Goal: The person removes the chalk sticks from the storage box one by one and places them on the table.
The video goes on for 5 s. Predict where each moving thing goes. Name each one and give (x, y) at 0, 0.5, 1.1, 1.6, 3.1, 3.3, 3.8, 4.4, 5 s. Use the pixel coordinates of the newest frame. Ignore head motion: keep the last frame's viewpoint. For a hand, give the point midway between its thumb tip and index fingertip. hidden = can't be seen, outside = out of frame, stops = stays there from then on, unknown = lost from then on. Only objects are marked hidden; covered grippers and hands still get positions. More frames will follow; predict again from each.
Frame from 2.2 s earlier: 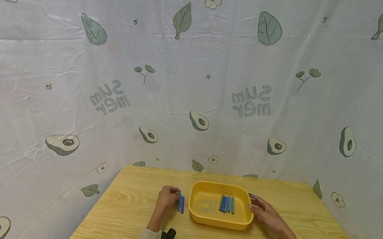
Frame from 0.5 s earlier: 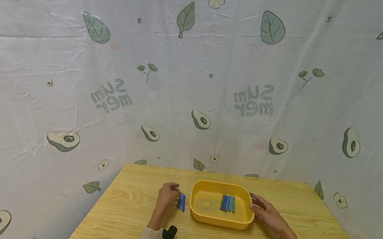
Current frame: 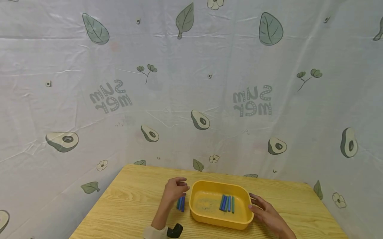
left hand: (192, 183) (202, 182) (211, 185) (218, 188) (229, 197) stops

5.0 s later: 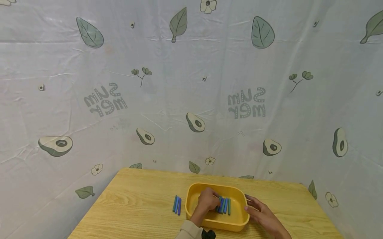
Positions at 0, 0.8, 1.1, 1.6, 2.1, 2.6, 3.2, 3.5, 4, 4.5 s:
green chalk stick: (218, 202) (215, 198) (212, 196) (204, 191) (194, 189) (185, 189) (176, 193) (175, 195) (172, 201) (172, 202)
left hand: (224, 200) (220, 196) (217, 193) (209, 188) (199, 186) (189, 186) (180, 190) (177, 193) (176, 198) (177, 197)

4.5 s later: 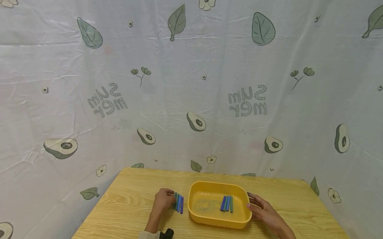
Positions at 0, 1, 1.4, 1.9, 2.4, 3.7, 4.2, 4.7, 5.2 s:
left hand: (179, 196) (180, 192) (184, 186) (198, 181) (206, 183) (227, 193) (228, 199) stops

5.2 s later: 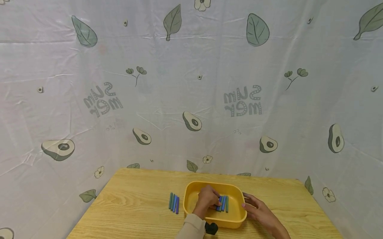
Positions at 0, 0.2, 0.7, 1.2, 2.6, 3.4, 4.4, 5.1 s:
dark blue chalk stick: (219, 203) (219, 203) (219, 203) (219, 202) (213, 196) (202, 192) (184, 191) (171, 195)
left hand: (224, 200) (224, 200) (223, 201) (224, 200) (218, 192) (207, 188) (188, 187) (174, 191)

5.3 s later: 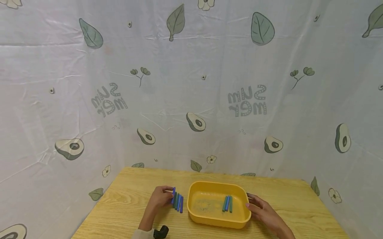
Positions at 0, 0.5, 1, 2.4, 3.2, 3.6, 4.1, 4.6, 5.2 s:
left hand: (177, 192) (176, 192) (175, 194) (178, 187) (195, 185) (204, 186) (212, 186) (218, 189) (224, 192)

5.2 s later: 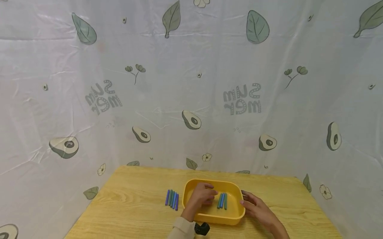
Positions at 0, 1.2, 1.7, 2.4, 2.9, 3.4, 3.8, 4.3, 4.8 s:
teal chalk stick: (220, 201) (220, 201) (220, 201) (219, 202) (219, 200) (216, 196) (211, 194) (201, 191) (195, 189)
left hand: (219, 190) (226, 197) (225, 199) (220, 200) (224, 198) (222, 195) (217, 192) (206, 188) (200, 186)

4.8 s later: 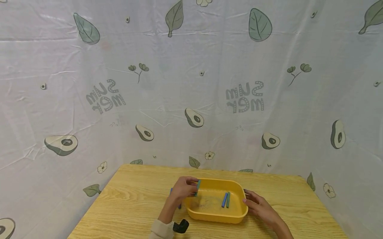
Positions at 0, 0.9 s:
teal chalk stick: (197, 188) (182, 188)
left hand: (203, 185) (186, 185)

